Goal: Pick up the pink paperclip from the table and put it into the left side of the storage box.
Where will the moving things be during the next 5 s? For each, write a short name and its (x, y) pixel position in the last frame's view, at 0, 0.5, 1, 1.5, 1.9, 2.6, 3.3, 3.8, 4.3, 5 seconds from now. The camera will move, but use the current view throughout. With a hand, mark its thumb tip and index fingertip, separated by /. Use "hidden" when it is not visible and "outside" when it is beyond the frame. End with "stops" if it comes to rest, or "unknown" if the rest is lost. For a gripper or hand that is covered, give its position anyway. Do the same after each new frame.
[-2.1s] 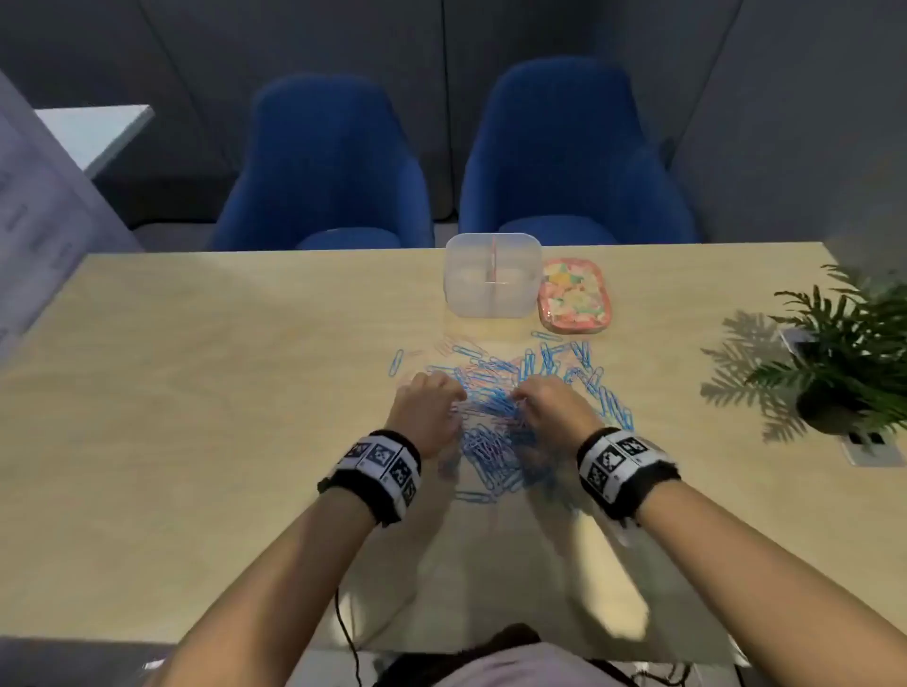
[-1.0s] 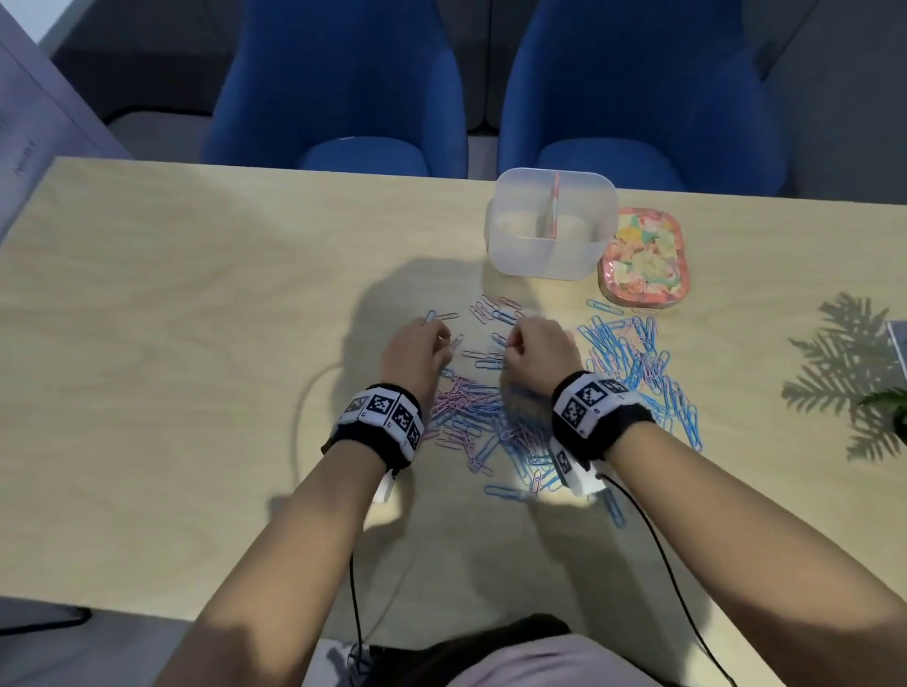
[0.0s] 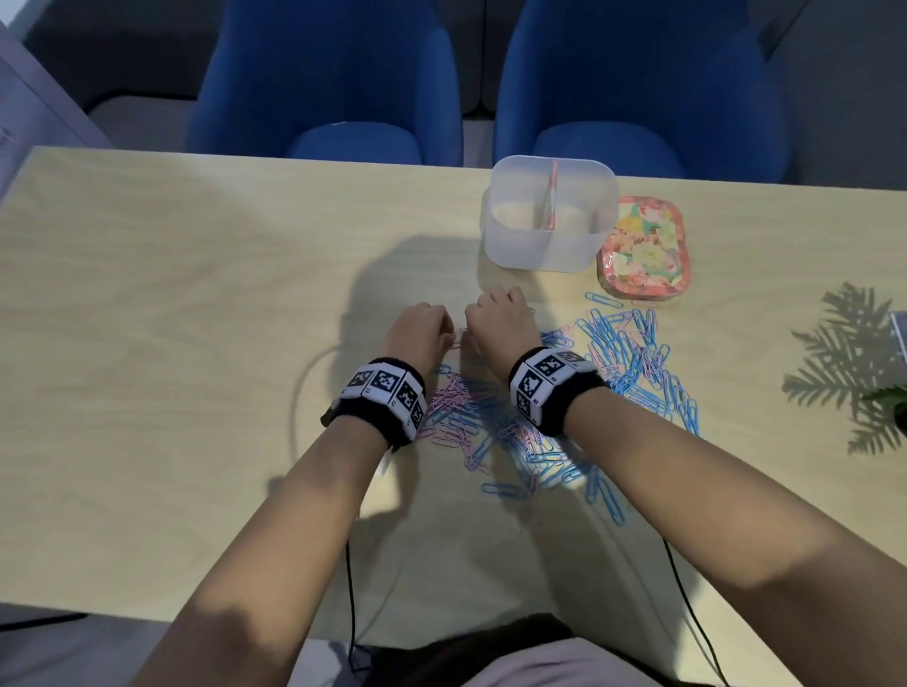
left hand: (449, 332)/(445, 331) (479, 268)/(475, 268) (516, 196)/(515, 198) (487, 344)/(484, 339) (481, 380)/(475, 373) (497, 349)/(490, 333) (482, 340)/(478, 333) (484, 300)/(486, 302) (515, 188)/(509, 213) (433, 417)/(427, 403)
right hand: (478, 321)/(475, 317) (526, 188)/(522, 198) (536, 282)/(524, 281) (575, 324)/(569, 332) (561, 360)/(561, 362) (524, 334)/(527, 330) (525, 329)/(519, 327) (540, 193)/(534, 196) (561, 245)/(540, 244) (518, 397)/(521, 391)

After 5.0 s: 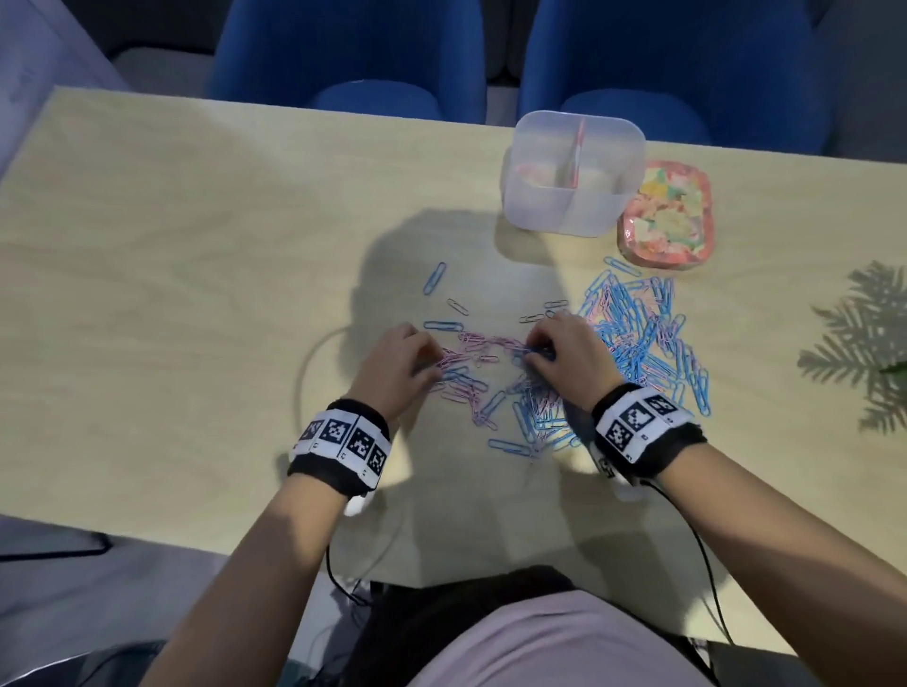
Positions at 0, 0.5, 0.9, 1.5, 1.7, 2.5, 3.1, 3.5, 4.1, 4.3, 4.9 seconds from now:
left hand: (443, 373)/(437, 359) (457, 354)/(447, 346) (465, 337)/(459, 335) (518, 187)/(519, 188) (542, 148)/(534, 174) (433, 353)/(427, 347) (401, 344)/(409, 352) (409, 352)/(396, 358) (421, 344)/(431, 347) (446, 353)/(442, 349) (451, 356)/(449, 353)
right hand: (528, 358)/(532, 352) (478, 344)/(473, 338) (502, 328)/(507, 332) (571, 151)/(561, 169) (592, 156)/(569, 161) (469, 304)/(464, 306) (473, 347)/(463, 359) (480, 335)/(485, 334) (477, 342)/(482, 339) (496, 325)/(497, 323) (500, 362)/(499, 359)

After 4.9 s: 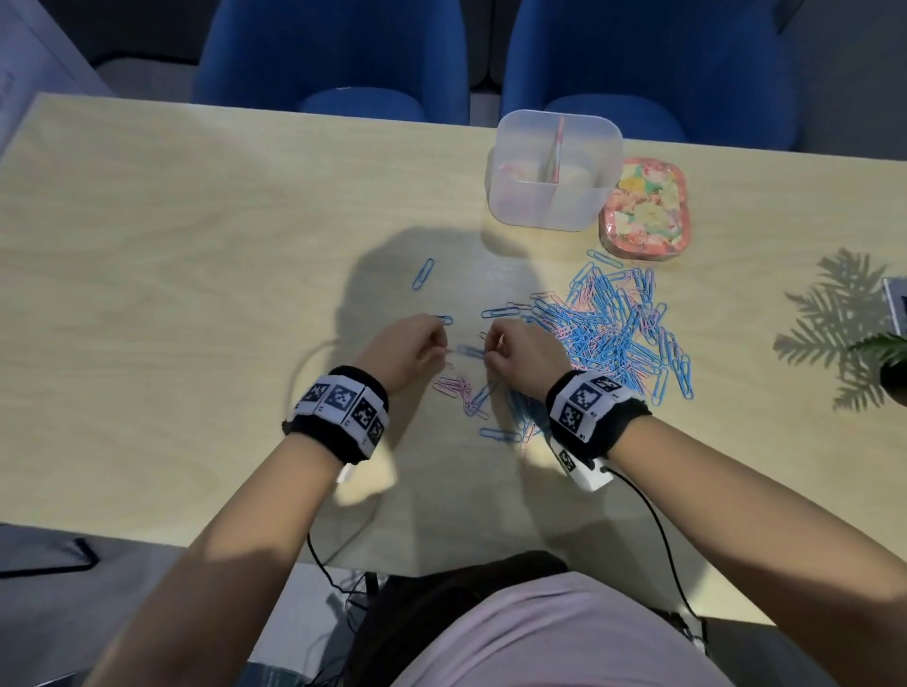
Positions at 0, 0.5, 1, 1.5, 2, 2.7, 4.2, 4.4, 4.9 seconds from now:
left hand: (442, 348)/(439, 345) (444, 372)/(443, 361) (457, 366)/(450, 361) (467, 362)/(456, 356) (510, 187)/(499, 191) (524, 255)/(521, 262) (502, 310)/(496, 308) (488, 303)/(490, 305) (466, 372)/(455, 366)
right hand: (490, 353)/(488, 350) (458, 376)/(469, 374) (544, 207)/(555, 223) (541, 117)/(522, 124) (521, 344)/(496, 343) (563, 315)/(564, 310) (582, 292)/(584, 302) (579, 314)/(564, 310) (561, 384)/(570, 382)

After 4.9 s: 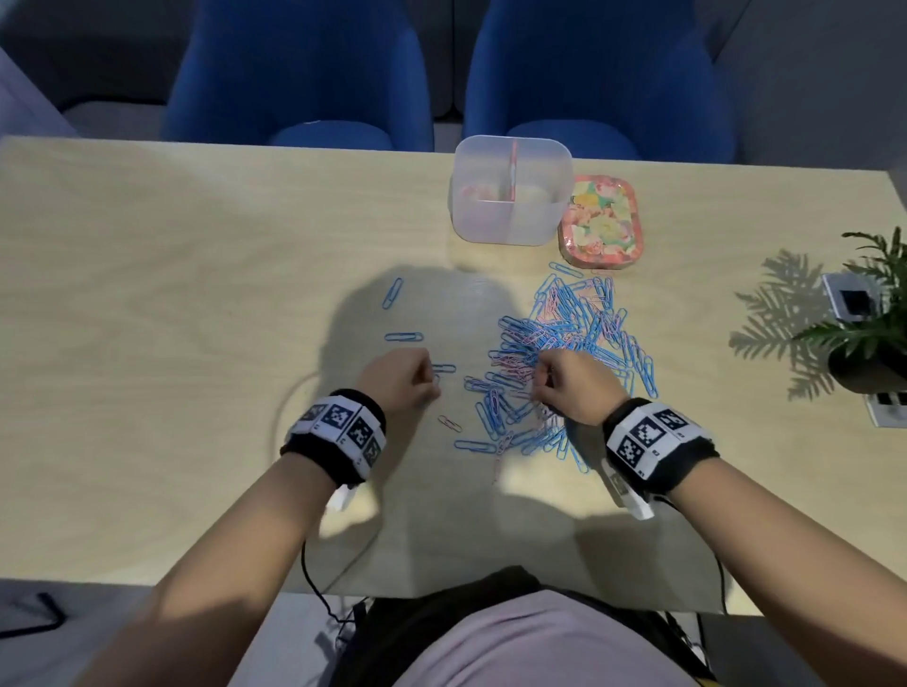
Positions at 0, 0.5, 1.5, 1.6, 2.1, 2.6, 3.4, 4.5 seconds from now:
left hand: (438, 386)/(427, 381) (481, 390)/(474, 383) (469, 342)/(464, 344) (468, 318)/(464, 319) (498, 157)/(497, 162) (473, 268)/(483, 273) (471, 402)/(468, 396) (465, 408)/(475, 404)
right hand: (531, 392)/(539, 389) (529, 335)/(523, 336) (503, 173)/(511, 180) (495, 156)/(497, 174) (548, 168)/(529, 182) (522, 374)/(521, 377) (532, 382)/(534, 376) (582, 377)/(578, 372)

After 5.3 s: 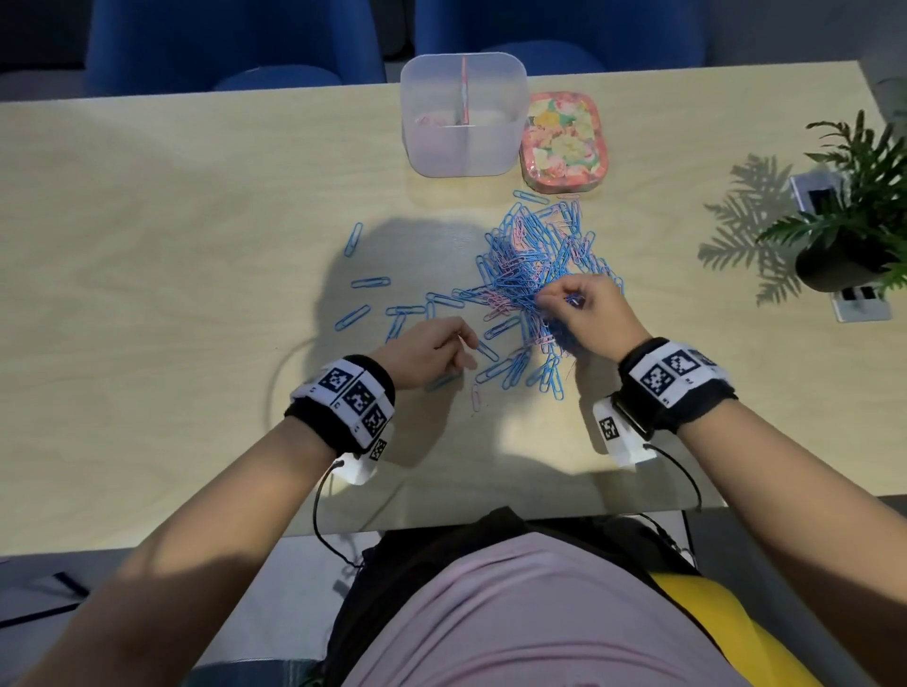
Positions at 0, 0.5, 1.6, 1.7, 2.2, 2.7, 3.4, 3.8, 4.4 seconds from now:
left hand: (452, 342)/(473, 350) (478, 393)/(475, 388) (478, 310)/(478, 304) (501, 307)/(500, 296) (464, 298)/(463, 303) (450, 338)/(452, 330) (481, 342)/(471, 334) (452, 331)/(443, 322) (445, 277)/(444, 288)
right hand: (539, 296)/(535, 302) (522, 348)/(524, 352) (514, 360)/(515, 355) (516, 360)/(516, 359) (544, 306)/(532, 308) (514, 312)/(518, 315) (524, 274)/(511, 284) (477, 324)/(486, 322) (467, 181)/(472, 187)

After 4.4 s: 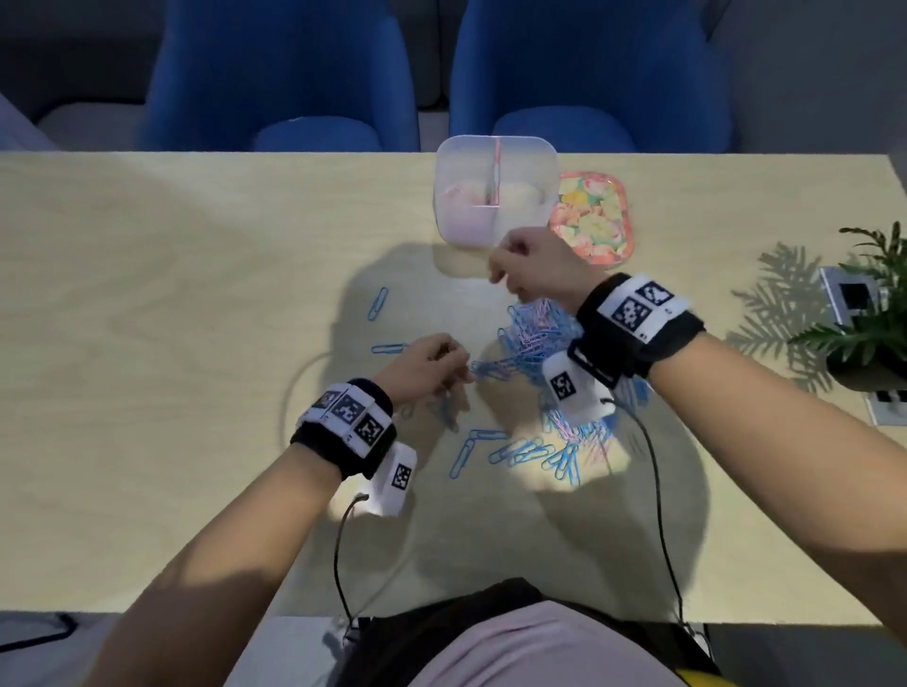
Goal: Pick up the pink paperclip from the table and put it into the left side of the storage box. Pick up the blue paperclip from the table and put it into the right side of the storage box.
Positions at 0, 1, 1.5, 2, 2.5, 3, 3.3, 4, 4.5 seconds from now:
left hand: (466, 352)/(465, 364) (490, 149)/(496, 167) (510, 381)/(514, 375) (553, 328)/(556, 309) (516, 317)/(517, 301) (537, 283)/(528, 279) (527, 283)/(520, 283) (531, 292)/(537, 298) (527, 285)/(525, 290)
right hand: (495, 264)/(500, 272) (573, 199)/(557, 199) (563, 369)/(542, 346) (604, 292)/(589, 281) (612, 316)/(592, 307) (586, 338)/(582, 339) (601, 302)/(592, 306) (568, 291)/(580, 303) (575, 286)/(582, 300)

